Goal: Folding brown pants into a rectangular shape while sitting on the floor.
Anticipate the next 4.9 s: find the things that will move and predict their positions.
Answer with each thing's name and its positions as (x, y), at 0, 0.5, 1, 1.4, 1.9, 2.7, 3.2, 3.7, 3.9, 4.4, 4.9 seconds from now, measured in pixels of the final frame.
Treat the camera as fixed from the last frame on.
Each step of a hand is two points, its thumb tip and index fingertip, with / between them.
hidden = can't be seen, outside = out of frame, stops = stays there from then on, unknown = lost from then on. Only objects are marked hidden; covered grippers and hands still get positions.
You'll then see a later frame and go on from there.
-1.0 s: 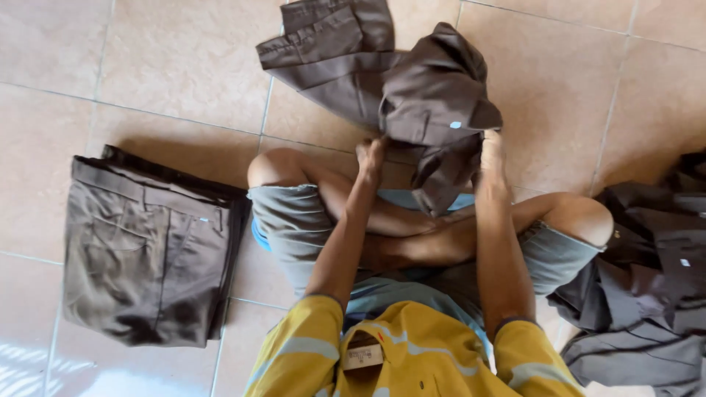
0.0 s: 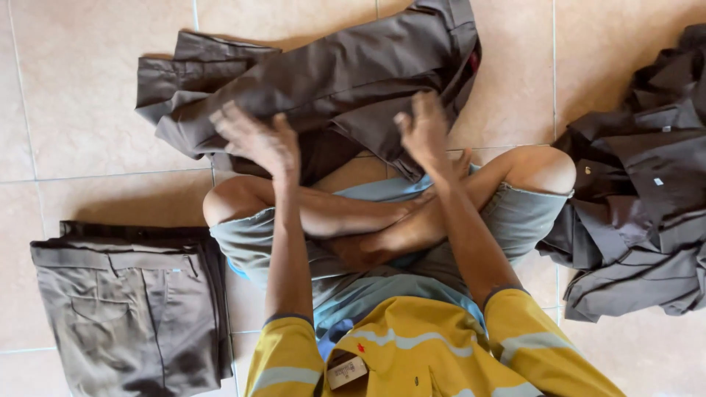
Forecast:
brown pants: (325, 94) (318, 93) (320, 97) (332, 97) (322, 16) (315, 77) (309, 83) stops
left hand: (282, 122)/(230, 107) (295, 143)/(291, 140) (308, 143)/(299, 138) (295, 115)/(268, 87) (217, 115)/(200, 94) (331, 153)/(317, 125) (369, 119)/(370, 106) (367, 120)/(359, 86) (369, 134)/(362, 105) (384, 150)/(369, 86) (394, 129)/(396, 107)
right hand: (402, 118)/(418, 96) (398, 120)/(428, 102) (422, 91)/(447, 97) (439, 86)/(442, 81) (474, 46)/(477, 41) (421, 117)/(430, 118) (403, 125)/(401, 105) (407, 123)/(401, 115) (411, 131)/(408, 125) (424, 132)/(420, 123) (402, 125)/(392, 112)

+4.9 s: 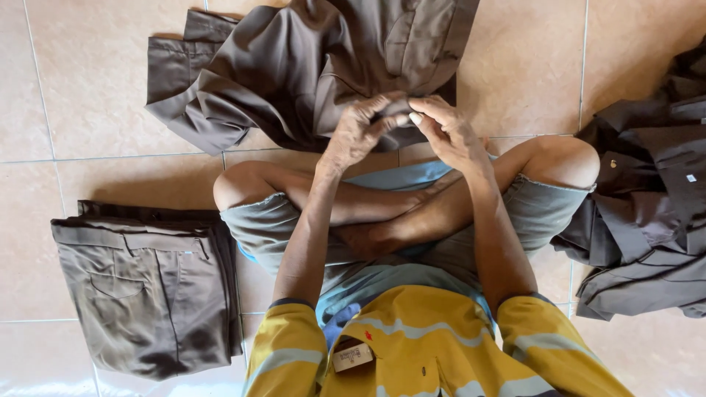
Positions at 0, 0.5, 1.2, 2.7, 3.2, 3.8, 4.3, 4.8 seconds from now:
brown pants: (322, 72) (315, 81) (317, 76) (296, 79) (315, 77) (382, 59) (373, 54) (378, 62)
left hand: (405, 119)/(408, 97) (273, 70)/(264, 83) (389, 84)/(393, 66) (419, 101)/(413, 87) (373, 48)/(351, 65) (285, 83)/(276, 98) (243, 108)/(239, 120) (246, 112)/(243, 125)
right hand: (415, 116)/(404, 102) (447, 144)/(452, 117) (416, 81)/(422, 84) (310, 178)/(299, 136) (401, 92)/(410, 108) (346, 131)/(354, 107) (465, 94)/(476, 86) (427, 134)/(417, 113)

